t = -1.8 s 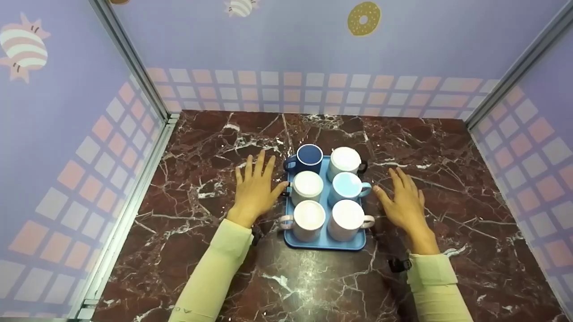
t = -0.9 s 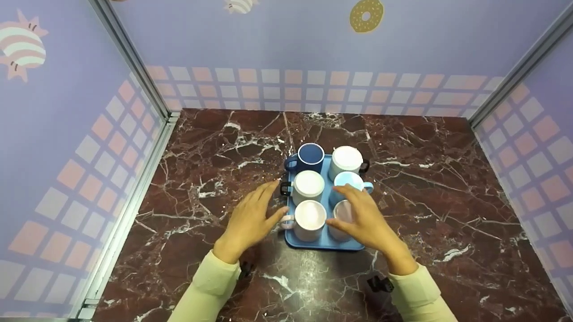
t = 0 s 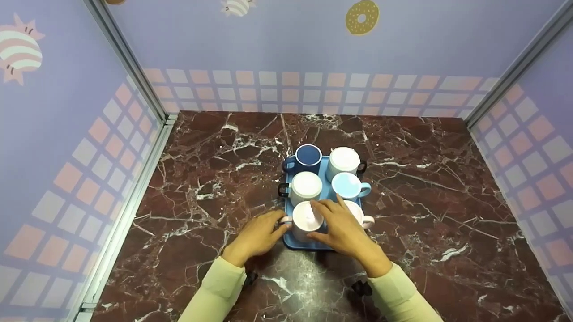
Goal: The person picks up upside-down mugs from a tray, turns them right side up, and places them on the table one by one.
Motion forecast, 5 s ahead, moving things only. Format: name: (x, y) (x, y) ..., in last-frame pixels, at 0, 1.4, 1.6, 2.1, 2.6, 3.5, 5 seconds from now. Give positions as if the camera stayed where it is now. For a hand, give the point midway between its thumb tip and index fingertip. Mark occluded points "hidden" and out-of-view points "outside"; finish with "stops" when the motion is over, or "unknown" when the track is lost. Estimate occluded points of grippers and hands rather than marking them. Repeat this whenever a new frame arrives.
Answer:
pale pink mug: (306, 220) (322, 202) (329, 202) (340, 202) (340, 201) (342, 204) (337, 200)
left hand: (286, 219) (294, 199) (301, 197) (310, 197) (311, 194) (315, 207) (311, 211)
right hand: (306, 215) (325, 192) (334, 191) (337, 200) (337, 199) (340, 195) (345, 196)

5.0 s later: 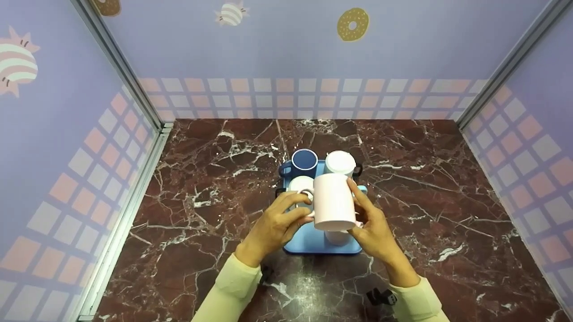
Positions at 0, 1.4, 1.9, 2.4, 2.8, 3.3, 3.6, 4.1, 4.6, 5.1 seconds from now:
pale pink mug: (334, 203) (335, 202) (334, 202) (332, 200) (326, 198) (322, 197) (318, 195) (296, 179) (261, 157) (239, 153)
left hand: (308, 214) (310, 199) (310, 196) (308, 196) (302, 194) (299, 193) (294, 192) (273, 179) (241, 163) (227, 161)
right hand: (341, 198) (335, 211) (334, 210) (349, 207) (367, 214) (360, 223) (356, 225) stops

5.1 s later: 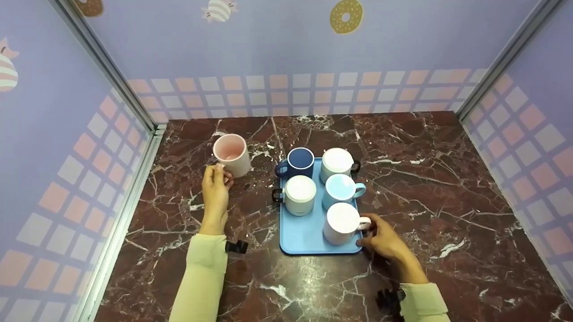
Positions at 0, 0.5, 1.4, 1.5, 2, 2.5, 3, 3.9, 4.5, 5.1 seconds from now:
pale pink mug: (232, 156) (219, 158) (216, 164) stops
left hand: (220, 163) (213, 166) (209, 171) (208, 172) (206, 171) (205, 180) (249, 196) (321, 217) (333, 218) (334, 217)
right hand: (355, 227) (355, 227) (355, 227) (355, 227) (355, 228) (358, 221) (365, 216) (360, 216) stops

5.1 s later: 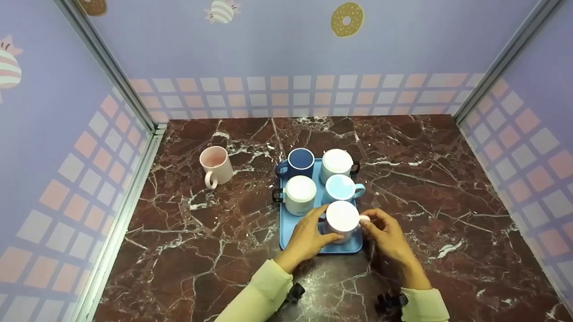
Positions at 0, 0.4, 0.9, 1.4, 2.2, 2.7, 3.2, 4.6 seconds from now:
pale pink mug: (341, 221) (342, 216) (332, 211) (321, 212) stops
left hand: (334, 216) (334, 210) (324, 203) (315, 204) (316, 214) (315, 217) (313, 215) (315, 207)
right hand: (358, 215) (360, 210) (352, 204) (343, 204) (346, 202) (345, 203) (349, 220) (343, 224)

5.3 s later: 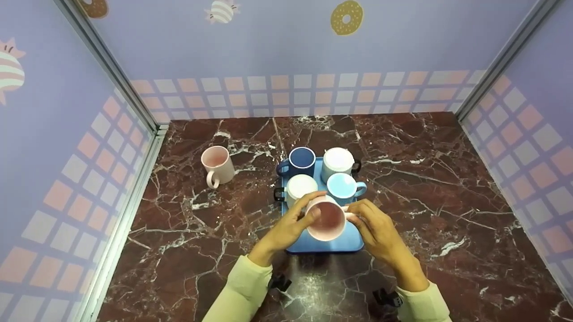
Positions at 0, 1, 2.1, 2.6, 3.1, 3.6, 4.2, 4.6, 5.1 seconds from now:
pale pink mug: (325, 218) (327, 216) (331, 215) (335, 212) (353, 200) (386, 176) (396, 157) (389, 155) (382, 154)
left hand: (321, 199) (327, 214) (298, 217) (283, 215) (279, 217) stops
right hand: (343, 213) (343, 209) (349, 209) (354, 207) (372, 196) (408, 176) (409, 162) (397, 160) (386, 162)

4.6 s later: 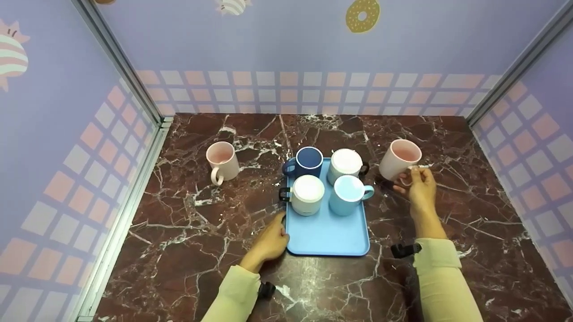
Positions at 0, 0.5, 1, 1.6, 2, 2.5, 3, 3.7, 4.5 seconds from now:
left hand: (283, 218) (283, 218) (283, 218) (283, 218) (284, 215) (280, 210) (275, 198) (280, 187) (286, 194)
right hand: (407, 165) (395, 166) (392, 166) (396, 167) (403, 173) (393, 188) (361, 203) (323, 202) (317, 203)

